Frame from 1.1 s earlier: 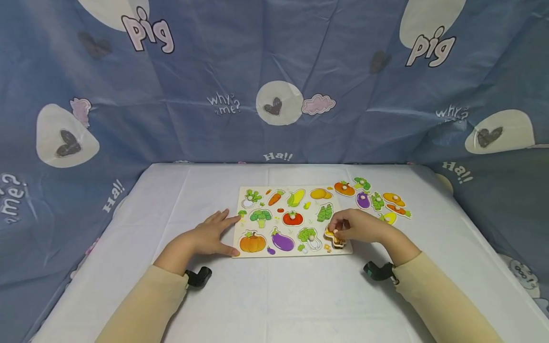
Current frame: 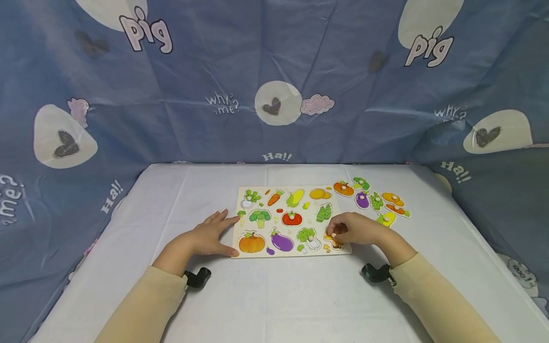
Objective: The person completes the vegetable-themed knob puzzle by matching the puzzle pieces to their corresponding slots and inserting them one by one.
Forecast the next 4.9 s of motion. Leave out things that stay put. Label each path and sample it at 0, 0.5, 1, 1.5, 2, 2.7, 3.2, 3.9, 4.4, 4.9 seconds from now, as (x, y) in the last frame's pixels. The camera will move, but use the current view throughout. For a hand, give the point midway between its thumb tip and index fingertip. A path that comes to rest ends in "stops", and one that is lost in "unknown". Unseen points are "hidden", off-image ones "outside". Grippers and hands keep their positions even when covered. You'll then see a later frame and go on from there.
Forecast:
right hand: (327, 239) (326, 239) (328, 237) (344, 225) (360, 220) (372, 217) (377, 219) (377, 223) stops

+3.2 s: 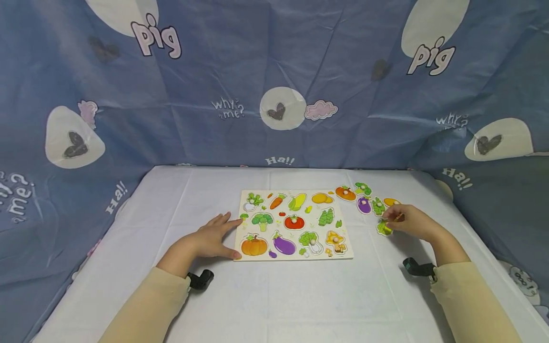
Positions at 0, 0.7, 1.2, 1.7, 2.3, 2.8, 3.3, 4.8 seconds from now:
yellow corn puzzle piece: (386, 227) (385, 227) (385, 228) (386, 228) (381, 223) (376, 215) (358, 204) (300, 205)
right hand: (378, 223) (379, 228) (379, 228) (379, 228) (376, 223) (371, 214) (352, 204) (296, 202)

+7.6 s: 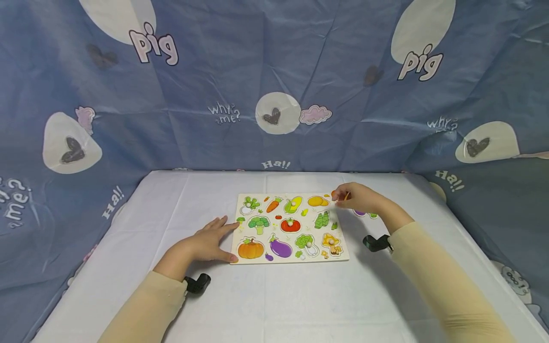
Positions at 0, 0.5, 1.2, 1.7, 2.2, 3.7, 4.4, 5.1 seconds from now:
purple eggplant puzzle piece: (359, 212) (359, 212) (358, 207) (359, 208) (358, 207) (342, 219) (321, 226) (299, 236)
right hand: (329, 203) (341, 203) (351, 204) (350, 205) (351, 206) (334, 217) (312, 225) (290, 235)

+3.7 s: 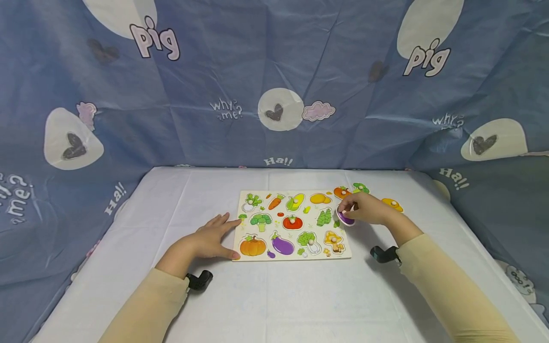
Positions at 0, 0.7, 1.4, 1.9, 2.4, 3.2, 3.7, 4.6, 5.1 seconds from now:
purple eggplant puzzle piece: (345, 217) (324, 225) (301, 234) (288, 241) (283, 245) stops
right hand: (336, 215) (314, 223) (292, 233) (280, 240) (274, 244) (274, 246) (274, 246) (275, 245) (289, 234)

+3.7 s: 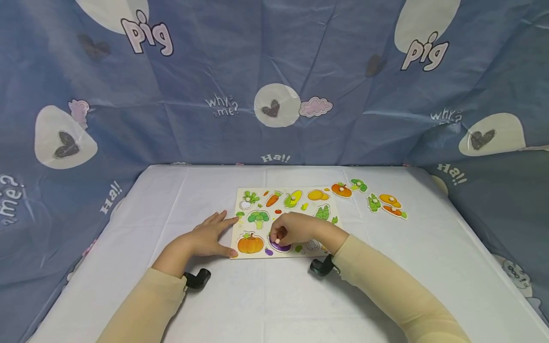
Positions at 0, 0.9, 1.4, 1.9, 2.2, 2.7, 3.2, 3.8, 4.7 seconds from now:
right hand: (271, 243) (272, 242) (286, 231) (311, 218) (329, 210) (349, 202) (360, 198) (366, 201) (366, 202)

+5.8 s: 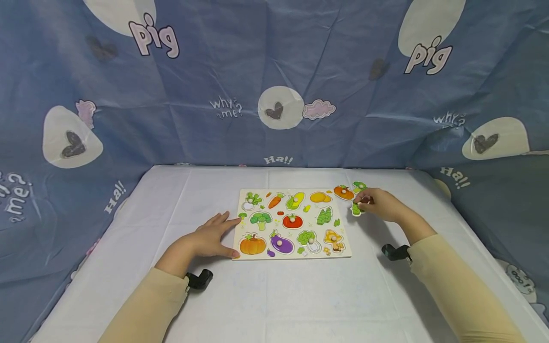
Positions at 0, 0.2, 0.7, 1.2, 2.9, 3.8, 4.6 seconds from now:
green pea pod puzzle piece: (357, 209) (352, 210) (337, 215) (326, 218) stops
right hand: (351, 205) (347, 206) (332, 212) (321, 214) (317, 217) (330, 211) (364, 202)

